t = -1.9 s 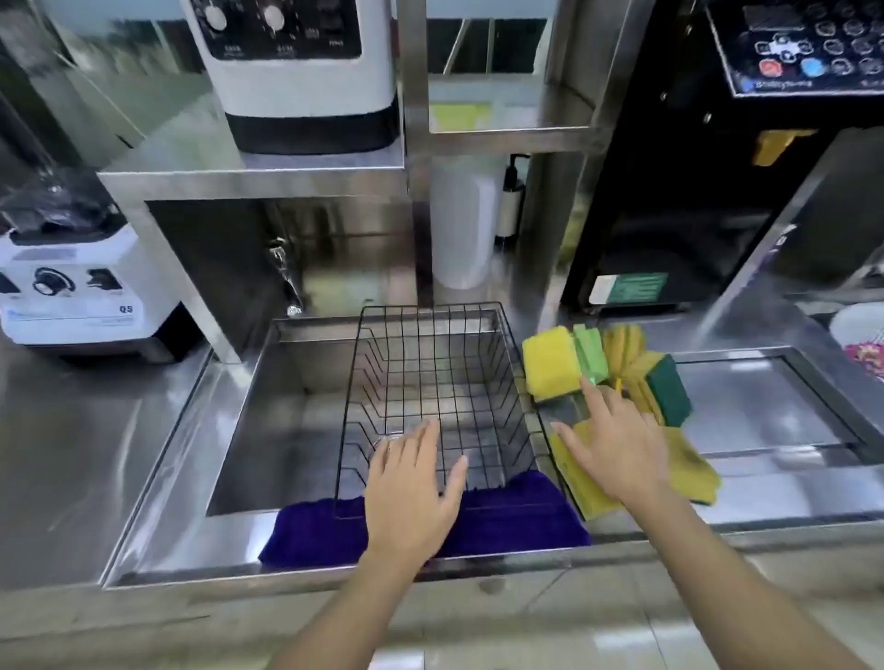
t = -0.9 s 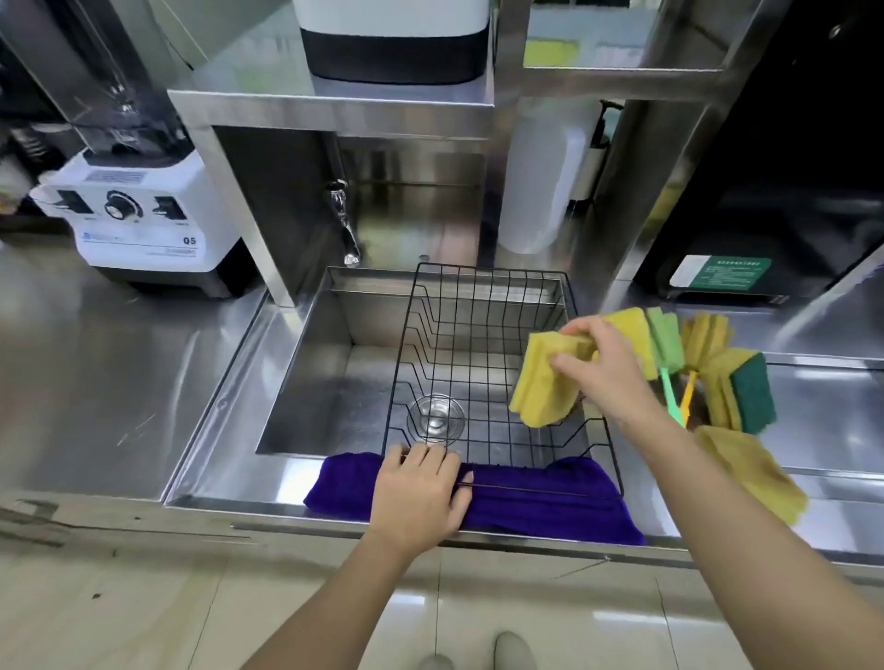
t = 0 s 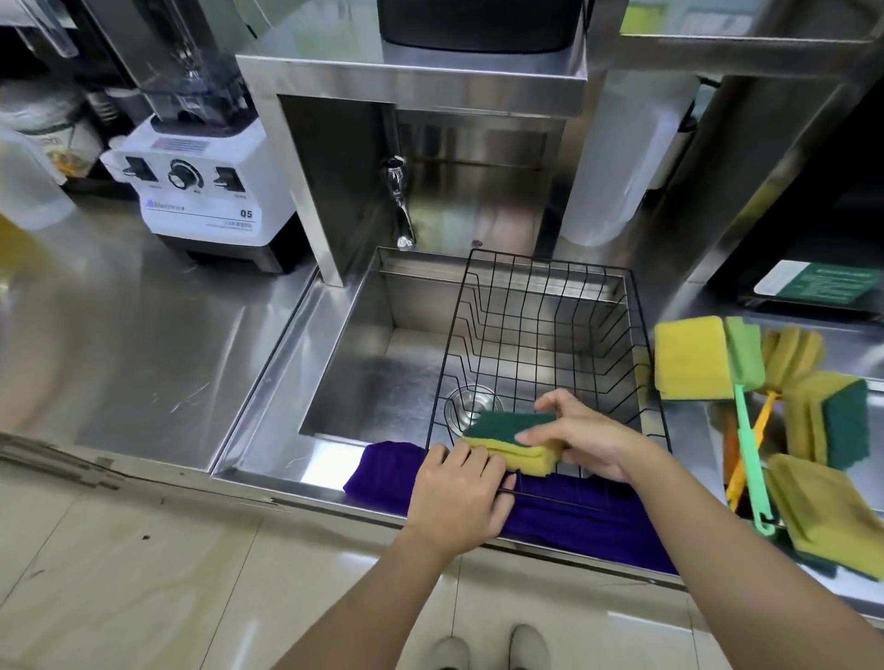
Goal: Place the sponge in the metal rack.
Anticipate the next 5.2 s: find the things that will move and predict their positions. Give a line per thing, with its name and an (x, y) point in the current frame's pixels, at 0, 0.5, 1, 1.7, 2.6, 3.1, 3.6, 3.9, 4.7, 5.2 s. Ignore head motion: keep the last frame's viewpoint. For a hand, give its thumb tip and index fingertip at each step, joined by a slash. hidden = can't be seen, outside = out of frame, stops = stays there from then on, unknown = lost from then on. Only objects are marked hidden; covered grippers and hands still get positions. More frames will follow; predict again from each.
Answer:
yellow and green sponge: (826, 514) (826, 514) (826, 514) (797, 495) (549, 354) (503, 379) stops
left hand: (504, 469)/(487, 472) (504, 469)/(485, 473) (538, 499)/(526, 463) (652, 523)/(622, 496) (512, 473)/(499, 448) (513, 474)/(503, 450) (511, 476)/(502, 456) (512, 476)/(502, 457) (555, 494)/(535, 466) (608, 512)/(583, 489)
right hand: (515, 444)/(523, 411) (513, 437)/(507, 422) (561, 418)/(565, 382) (777, 543)/(826, 490) (564, 355)/(588, 343) (518, 369)/(533, 363) (536, 383)/(536, 386) (533, 381)/(538, 380) (716, 424)/(707, 356) (727, 432)/(711, 371)

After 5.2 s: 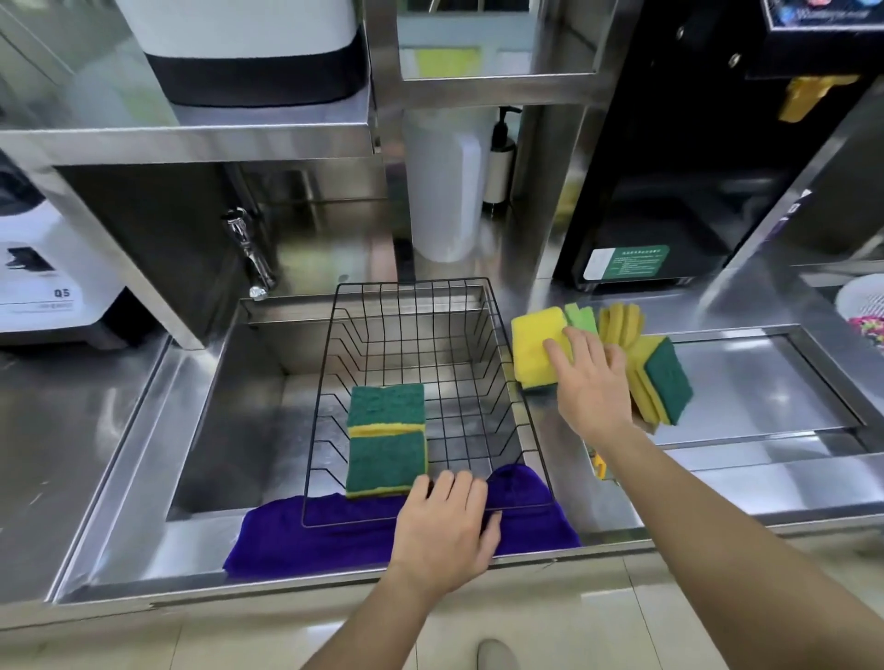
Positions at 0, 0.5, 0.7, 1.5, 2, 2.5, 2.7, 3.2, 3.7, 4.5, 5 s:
yellow and dark green sponge: (539, 345) (503, 302) (444, 307) (385, 363) stops
yellow and green sponge: (659, 380) (659, 380) (659, 380) (659, 380) (659, 380) (659, 380) (659, 380) (649, 366) (668, 351) (439, 309) (392, 314)
left hand: (494, 509)/(471, 493) (480, 507)/(447, 484) (433, 497)/(398, 477) (423, 494)/(396, 478) (421, 491)/(395, 482) (442, 498)/(415, 474) (463, 510)/(432, 487) (526, 509)/(491, 495) (524, 506)/(490, 495) (415, 493)/(384, 503) (415, 497)/(390, 506)
right hand: (583, 405)/(559, 355) (507, 320)/(531, 295) (465, 313)/(475, 317) (406, 362)/(415, 360) (404, 366)/(422, 364) (473, 345)/(480, 332) (518, 343)/(517, 331) (634, 401)/(678, 349) (648, 372)/(694, 362) (441, 328)/(465, 285) (399, 327)/(409, 291)

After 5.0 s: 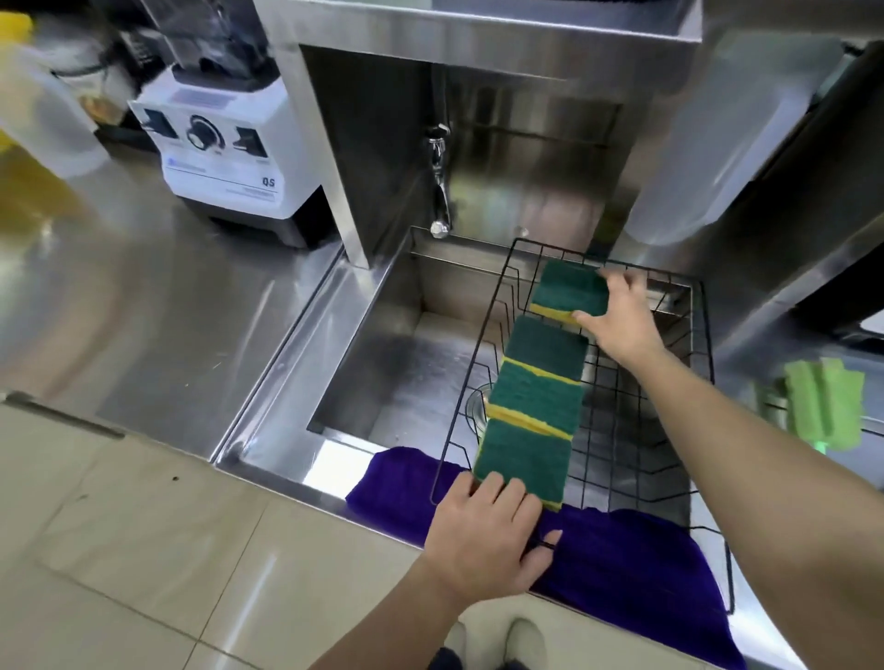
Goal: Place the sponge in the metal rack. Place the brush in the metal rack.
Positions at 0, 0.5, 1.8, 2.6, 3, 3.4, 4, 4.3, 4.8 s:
yellow and green sponge: (569, 292) (553, 306) (563, 310) stops
green-handled sponge brush: hidden hidden (822, 488) (631, 396) (593, 402) (599, 409) stops
left hand: (547, 517)/(516, 511) (545, 516)/(517, 510) (613, 572)/(587, 513) (611, 572)/(597, 519) (611, 571)/(597, 521) (618, 574)/(595, 521) (687, 604)/(657, 554) (678, 585)/(648, 544) (646, 578)/(614, 529)
right hand: (575, 311)/(598, 271) (559, 321)/(564, 300) (797, 518)/(814, 513) (608, 411)/(625, 418) (578, 427)/(589, 428) (603, 430)/(602, 414) outside (855, 526)/(849, 533) outside

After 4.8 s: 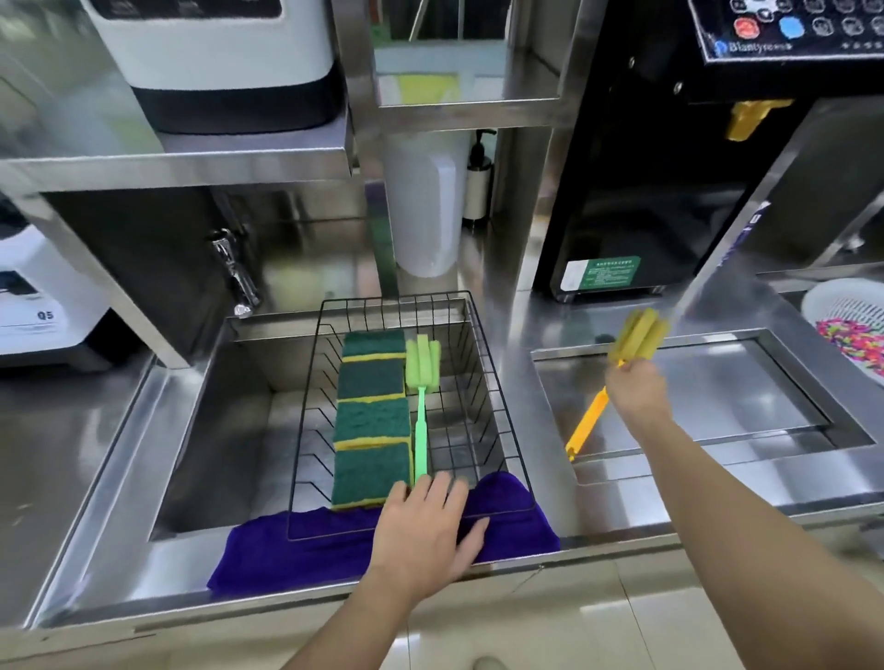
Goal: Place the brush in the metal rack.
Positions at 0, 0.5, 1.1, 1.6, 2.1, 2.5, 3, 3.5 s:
orange-handled yellow sponge brush: (612, 380) (653, 430) (662, 436) (547, 340) (452, 392) (448, 395) (450, 400) (452, 403)
left hand: (482, 515)/(454, 492) (474, 511)/(449, 492) (470, 509)/(447, 501) (471, 510)/(449, 503) (471, 511)/(451, 508) (485, 520)/(460, 512) (438, 378)/(404, 302) (444, 383)/(429, 331)
right hand: (613, 377)/(609, 383) (611, 416)/(638, 404) (647, 431)/(683, 422) (539, 346)/(549, 336) (448, 399)/(458, 382) (449, 399)/(445, 396) (431, 382)/(453, 309) (438, 380)/(443, 321)

